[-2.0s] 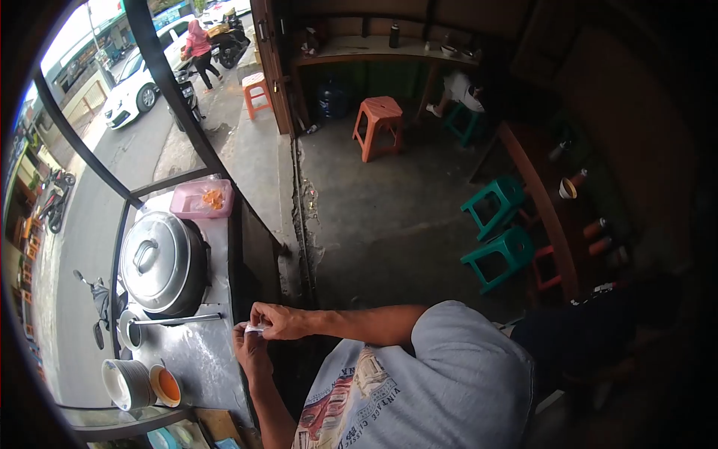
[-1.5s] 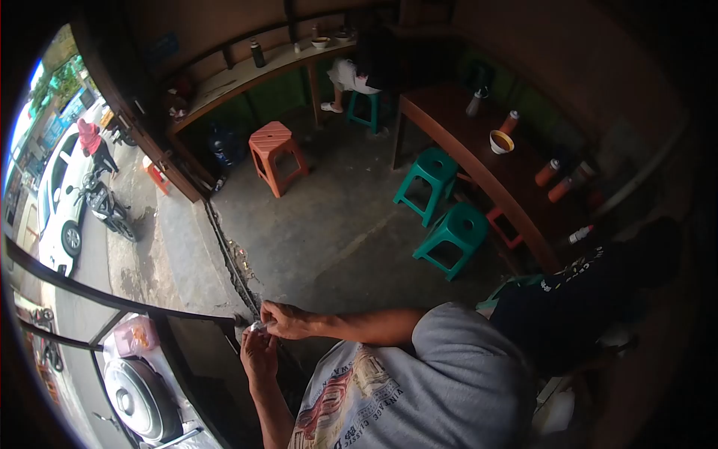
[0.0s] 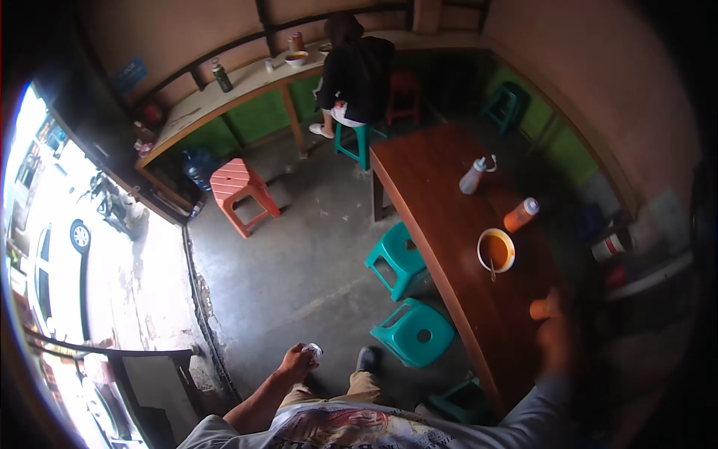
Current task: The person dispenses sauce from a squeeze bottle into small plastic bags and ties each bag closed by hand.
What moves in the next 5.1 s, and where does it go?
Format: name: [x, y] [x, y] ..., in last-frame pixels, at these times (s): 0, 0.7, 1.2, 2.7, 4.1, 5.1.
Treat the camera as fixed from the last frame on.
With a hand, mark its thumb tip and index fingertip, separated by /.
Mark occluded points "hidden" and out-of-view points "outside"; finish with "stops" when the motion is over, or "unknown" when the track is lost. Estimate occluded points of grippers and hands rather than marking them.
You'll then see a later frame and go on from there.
orange sauce squeeze bottle: [544, 308] [475, 330] [135, 384] hidden outside hidden
small clear plastic bag: [313, 352] [282, 370] [165, 414] hidden hidden hidden
left hand: [314, 355]/[315, 351] [277, 369]/[277, 370] [159, 415]/[163, 415] unknown
right hand: [549, 296]/[554, 288] [474, 328]/[482, 337] [139, 381]/[143, 387] unknown

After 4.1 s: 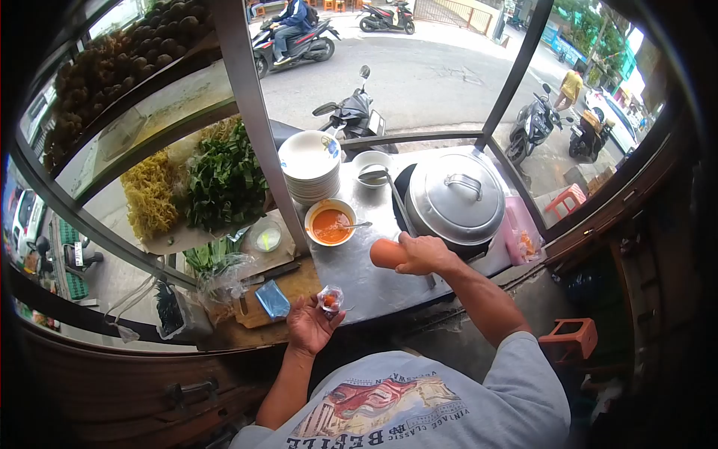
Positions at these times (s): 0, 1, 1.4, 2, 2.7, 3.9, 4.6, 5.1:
orange sauce squeeze bottle: [397, 255] [372, 246] stops
small clear plastic bag: [330, 301] [370, 297] [365, 295] [358, 303] [361, 292] [374, 312] [365, 314] [365, 315]
left hand: [297, 297]/[319, 293] [334, 290]/[354, 287] [358, 289]/[364, 281] [350, 290]/[354, 294] [364, 299]/[356, 291] [369, 307]/[374, 320] [372, 312]/[368, 313] [368, 314]/[367, 316]
right hand: [400, 269]/[407, 244] [372, 306]/[367, 280] [370, 290]/[372, 285] [381, 283]/[384, 264] [373, 290]/[374, 283] [379, 316]/[380, 310] [402, 253]/[395, 257] [691, 191]/[659, 73]

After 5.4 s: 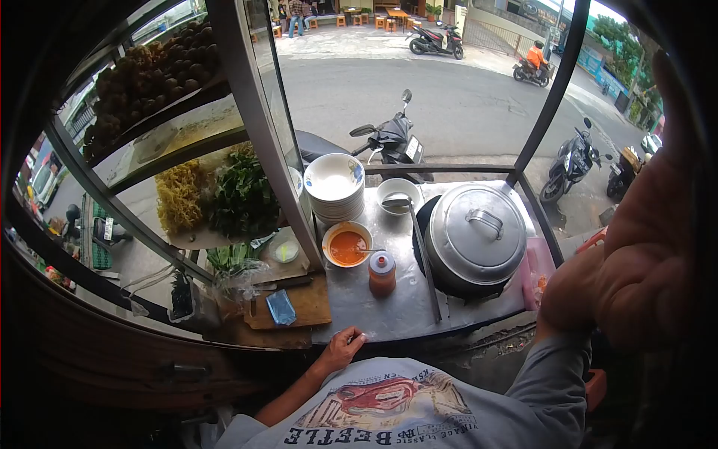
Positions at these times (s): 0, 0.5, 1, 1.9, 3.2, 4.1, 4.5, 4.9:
small clear plastic bag: [361, 338] [359, 337] [362, 336] [360, 335] [366, 343] [379, 344] stops
left hand: [365, 336]/[364, 337] [361, 336]/[361, 338] [362, 335]/[361, 337] [363, 335]/[363, 337] [366, 340]/[371, 343] [378, 343]/[382, 344] [378, 339]/[379, 342] [385, 342]/[383, 341]

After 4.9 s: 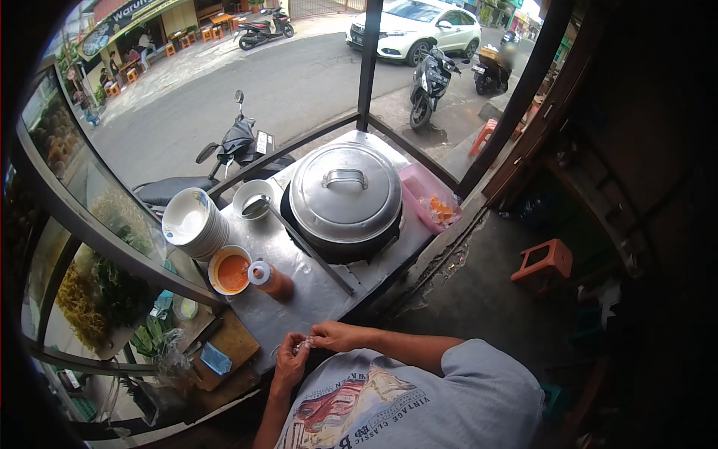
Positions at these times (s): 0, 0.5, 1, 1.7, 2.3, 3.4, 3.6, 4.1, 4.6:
small clear plastic bag: [303, 345] [306, 334] [314, 327] [432, 193] hidden hidden hidden hidden hidden
blue pack of plastic bags: [215, 359] [215, 359] [215, 359] [215, 359] [213, 362] [255, 350] [254, 347] [248, 350] [192, 371]
left hand: [307, 342]/[306, 342] [297, 336]/[299, 335] [309, 327]/[315, 324] [256, 336]/[258, 334] [221, 374]/[205, 368] [250, 350]/[252, 352] [252, 349]/[254, 349] [260, 354]/[258, 353] [229, 359]/[214, 352]
right hand: [310, 345]/[315, 343] [308, 337]/[310, 330] [317, 328]/[322, 322] [438, 184]/[438, 182] [284, 341]/[283, 339] [275, 360]/[261, 351] [269, 356]/[258, 348] [251, 342]/[255, 344] [250, 308]/[251, 314]

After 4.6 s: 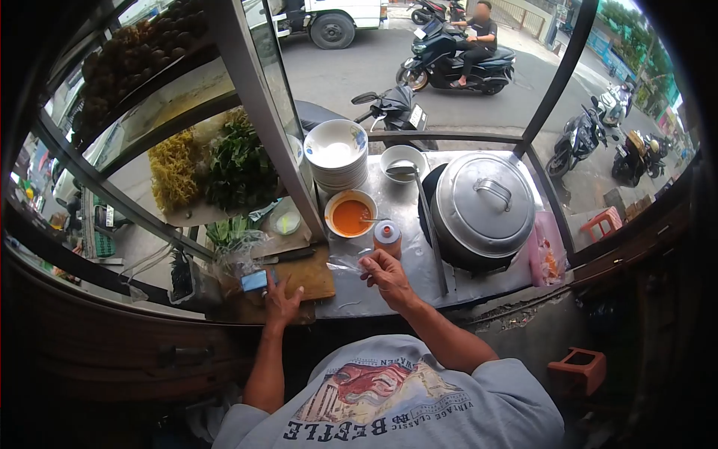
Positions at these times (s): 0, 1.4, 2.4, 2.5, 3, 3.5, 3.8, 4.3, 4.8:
orange sauce squeeze bottle: [387, 240] [387, 240] [387, 240] [387, 240] [387, 240] [388, 246] [389, 250] [407, 246] [497, 167]
blue pack of plastic bags: [255, 281] [283, 285] stops
small clear plastic bag: [347, 265] [353, 309] [363, 285] [368, 289] [361, 290] [342, 294] [337, 300] [328, 296] [375, 261]
left hand: [301, 290]/[288, 276] [351, 295]/[348, 298] [358, 291]/[364, 285] [363, 296]/[369, 292] [357, 291]/[357, 293] [344, 296]/[341, 295] [339, 296]/[337, 294] [330, 291]/[328, 288] [355, 250]/[363, 257]
right hand: [365, 259]/[361, 265] [372, 288]/[378, 293] [378, 287]/[380, 277] [379, 280]/[378, 276] [370, 284]/[371, 278] [369, 255]/[370, 236] [384, 249]/[382, 223] [413, 253]/[417, 251] [458, 214]/[446, 158]

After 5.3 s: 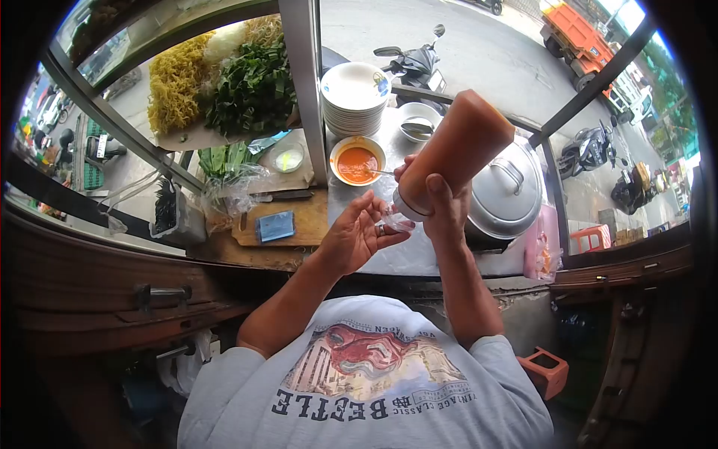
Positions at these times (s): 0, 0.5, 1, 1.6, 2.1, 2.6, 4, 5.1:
orange sauce squeeze bottle: [451, 157] [449, 159] [433, 172] [377, 199] stops
small clear plastic bag: [396, 222] [394, 221] [354, 220] [308, 223] [277, 224] [249, 229] [344, 236] [350, 270]
left hand: [362, 189]/[382, 211] [364, 189]/[381, 209] [317, 203]/[338, 212] [266, 219]/[293, 217] [241, 225]/[263, 220] [215, 234]/[236, 226] [335, 237]/[346, 233] [361, 261]/[356, 268]
right hand: [434, 177]/[423, 149] [426, 172]/[421, 151] [432, 183]/[431, 172] [377, 198]/[388, 171] [337, 260]/[339, 249] [336, 271]/[333, 264] [346, 237]/[353, 232] [356, 231]/[360, 224]

